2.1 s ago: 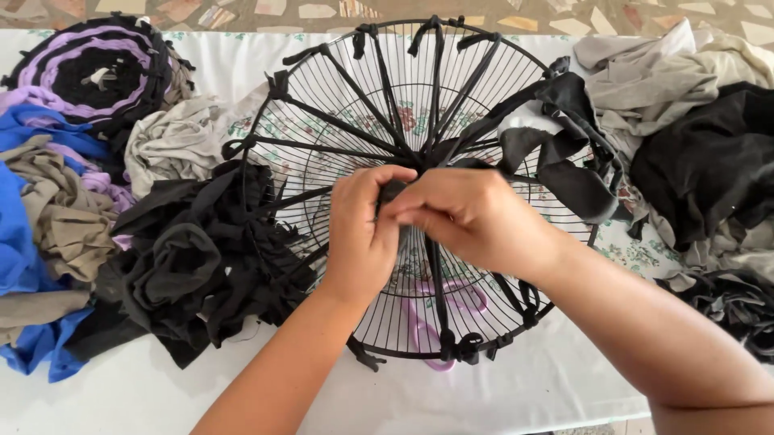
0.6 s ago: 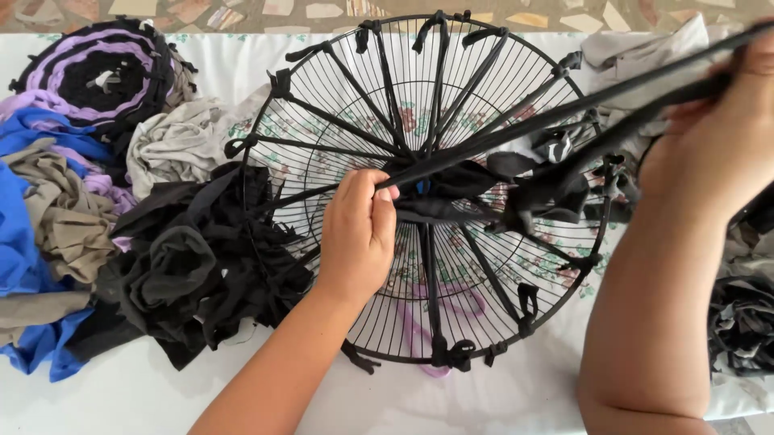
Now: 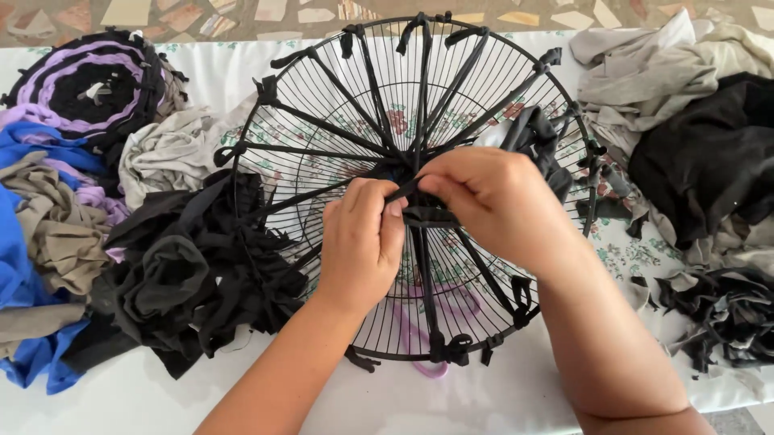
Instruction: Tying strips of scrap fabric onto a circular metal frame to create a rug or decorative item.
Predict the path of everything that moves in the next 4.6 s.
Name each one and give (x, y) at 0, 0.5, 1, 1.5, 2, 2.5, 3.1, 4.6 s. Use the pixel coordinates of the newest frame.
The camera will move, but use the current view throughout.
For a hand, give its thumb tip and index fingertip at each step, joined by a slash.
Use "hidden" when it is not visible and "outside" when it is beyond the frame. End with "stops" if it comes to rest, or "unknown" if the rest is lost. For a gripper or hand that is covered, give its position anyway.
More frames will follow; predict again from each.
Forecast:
long black fabric strip: (484, 181) (508, 154) (467, 192) (461, 173) (490, 163) (465, 186) (447, 230) (450, 205)
right hand: (431, 187)/(428, 178) (616, 49)/(608, 70) (476, 177)/(463, 145) (444, 212)/(447, 199) (533, 114)/(523, 129) (499, 126)/(494, 106) (436, 196)/(435, 184) (561, 81)/(559, 95)

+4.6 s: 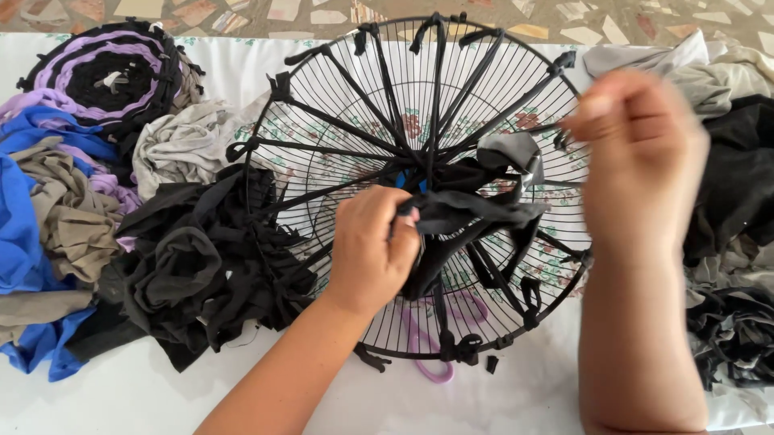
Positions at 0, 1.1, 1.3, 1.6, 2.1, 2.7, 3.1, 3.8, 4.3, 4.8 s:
long black fabric strip: (466, 215) (426, 180) (416, 192) (486, 214) (464, 217) (501, 154) (470, 179) (462, 173) (437, 209) (487, 156)
left hand: (410, 218)/(407, 211) (390, 208)/(386, 192) (364, 190)/(361, 176) (377, 193)/(373, 178) (422, 212)/(414, 188) (406, 198)/(396, 198) (408, 196)/(400, 195) (407, 197)/(401, 197) (412, 205)/(415, 203) (411, 205)/(408, 205)
right hand: (585, 99)/(582, 113) (449, 237)/(438, 208) (478, 205)/(466, 188) (691, 116)/(714, 70) (441, 200)/(440, 180) (657, 78)/(634, 103) (521, 129)/(521, 102) (512, 125)/(510, 116) (447, 193)/(446, 181) (567, 98)/(552, 126)

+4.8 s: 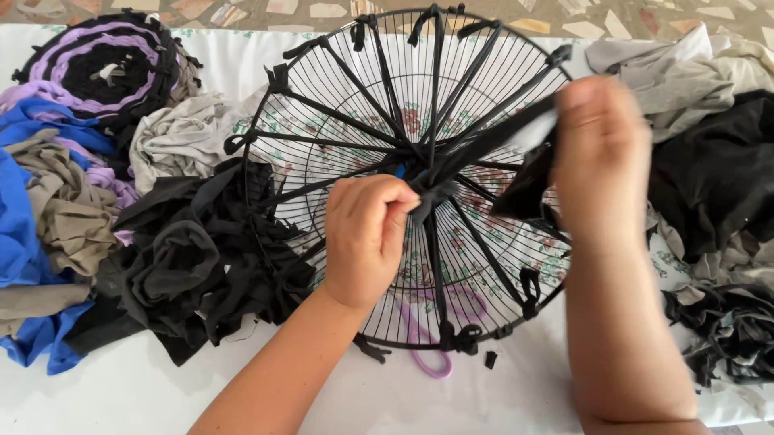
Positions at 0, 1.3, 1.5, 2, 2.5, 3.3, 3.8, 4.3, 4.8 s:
round black wire fan guard with fabric spokes: (424, 181) (427, 171) (426, 172) (420, 178) (424, 189) (413, 202) (425, 168) stops
long black fabric strip: (490, 151) (483, 173) (472, 180) (507, 173) (511, 199) (556, 203) (577, 208) (571, 202) (512, 176)
left hand: (412, 201)/(410, 201) (422, 227)/(414, 221) (446, 226)/(431, 192) (448, 217)/(442, 209) (434, 216)/(408, 244) (451, 282)/(428, 294) (410, 189)/(415, 169) (445, 195)/(450, 169) (438, 173)/(443, 150)
right hand: (571, 92)/(555, 121) (498, 155)/(504, 148) (485, 175)/(485, 165) (538, 151)/(541, 153) (514, 167)/(507, 143) (446, 215)/(412, 206) (450, 204)/(447, 184) (461, 183)/(465, 173) (518, 144)/(548, 146)

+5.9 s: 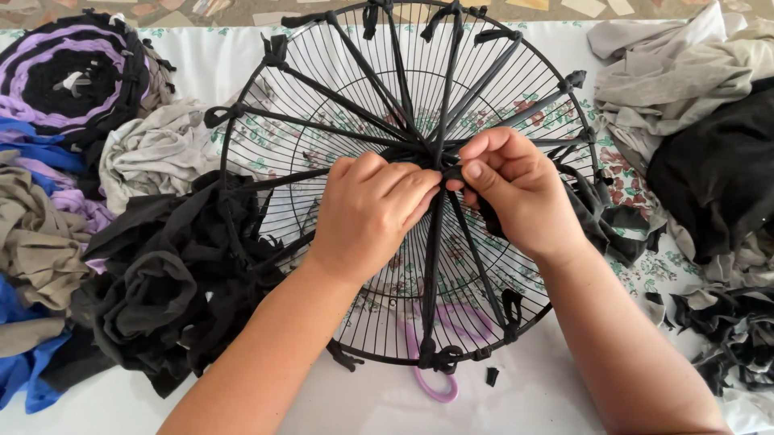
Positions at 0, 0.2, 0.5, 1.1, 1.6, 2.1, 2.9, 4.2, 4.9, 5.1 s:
round black wire fan guard with fabric spokes: (411, 182) (411, 182) (411, 182) (411, 182) (411, 182) (411, 182) (411, 182) (408, 165) (410, 163) (403, 165)
long black fabric strip: (587, 217) (588, 218) (581, 215) (587, 217) (572, 210) (584, 218) (581, 210) (567, 215) (565, 220) (562, 221)
left hand: (431, 195)/(431, 183) (427, 187)/(425, 177) (432, 200)/(441, 189) (431, 176)/(434, 164) (429, 175)/(424, 175) (447, 200)/(426, 163) (444, 191)/(443, 177) (423, 251)/(413, 250) (429, 239)/(414, 237) (431, 243)/(420, 241)
right hand: (469, 167)/(467, 158) (459, 177)/(454, 160) (445, 187)/(443, 174) (453, 174)/(456, 157) (440, 207)/(436, 207) (481, 153)/(476, 143) (449, 181)/(454, 176) (438, 203)/(434, 192) (432, 208)/(434, 206) (423, 199)/(430, 196)

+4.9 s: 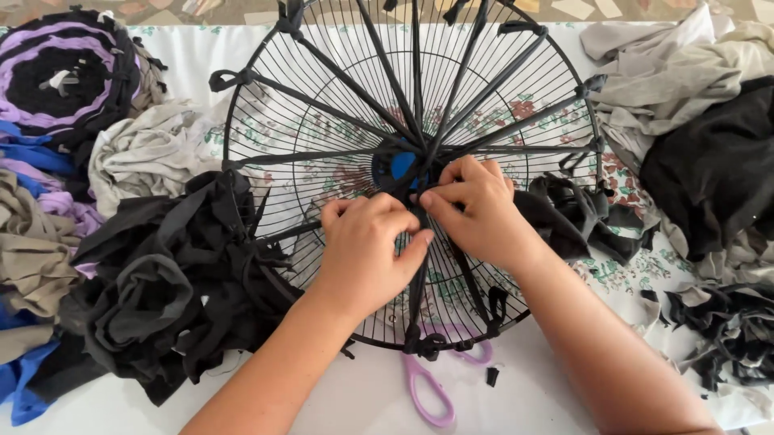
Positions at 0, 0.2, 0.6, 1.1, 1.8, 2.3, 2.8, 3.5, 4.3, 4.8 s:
round black wire fan guard with fabric spokes: (412, 161) (411, 161) (402, 157) (397, 153) (397, 147) (409, 178) (424, 164) (428, 166) (420, 166) (400, 161)
long black fabric strip: (562, 217) (559, 219) (552, 214) (547, 198) (479, 193) (490, 247) (473, 248) (464, 254) (558, 219) (527, 224)
left hand: (427, 238)/(413, 236) (430, 242)/(419, 240) (424, 240)/(414, 243) (430, 238)/(409, 250) (424, 247)/(406, 256) (424, 291)/(386, 286) (406, 197)/(408, 196) (392, 189)/(418, 157) (436, 255)/(421, 267) (445, 271)/(431, 280)
right hand: (430, 207)/(431, 205) (421, 198)/(427, 195) (417, 173)/(427, 180) (441, 198)/(438, 213) (437, 154)/(454, 163) (463, 222)/(452, 187) (470, 223)/(456, 187) (452, 235)/(450, 195) (432, 222)/(418, 235) (416, 175)/(405, 190)

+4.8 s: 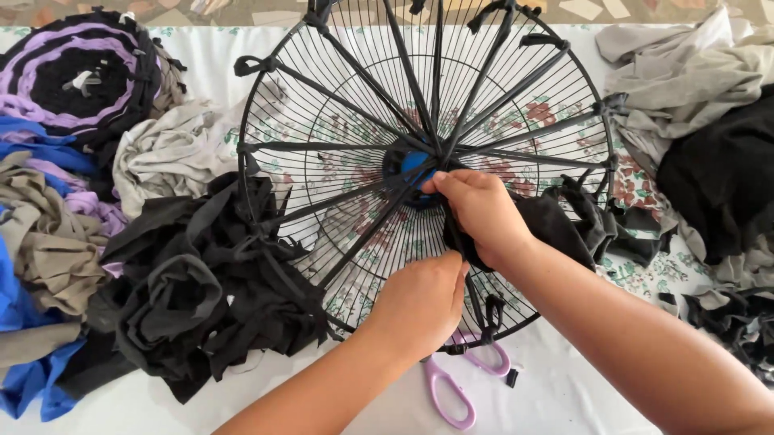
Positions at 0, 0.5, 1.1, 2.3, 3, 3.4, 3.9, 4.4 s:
round black wire fan guard with fabric spokes: (426, 166) (431, 169) (439, 179) (447, 192) (458, 191) (453, 190) (454, 202) (457, 199)
long black fabric strip: (550, 230) (499, 256) (436, 275) (511, 281) (431, 269) (429, 257) (436, 255) (433, 271)
left hand: (467, 274)/(452, 283) (435, 251)/(420, 252) (425, 218)/(410, 191) (436, 295)/(444, 249) (411, 264)/(403, 226) (395, 257)/(400, 217) (415, 196)/(414, 183) (423, 228)/(435, 204)
right hand: (438, 179)/(426, 194) (476, 190)/(474, 191) (442, 284)/(438, 275) (500, 200)/(464, 165) (441, 297)/(430, 258) (461, 276)/(440, 231) (472, 285)/(475, 243) (448, 319)/(463, 300)

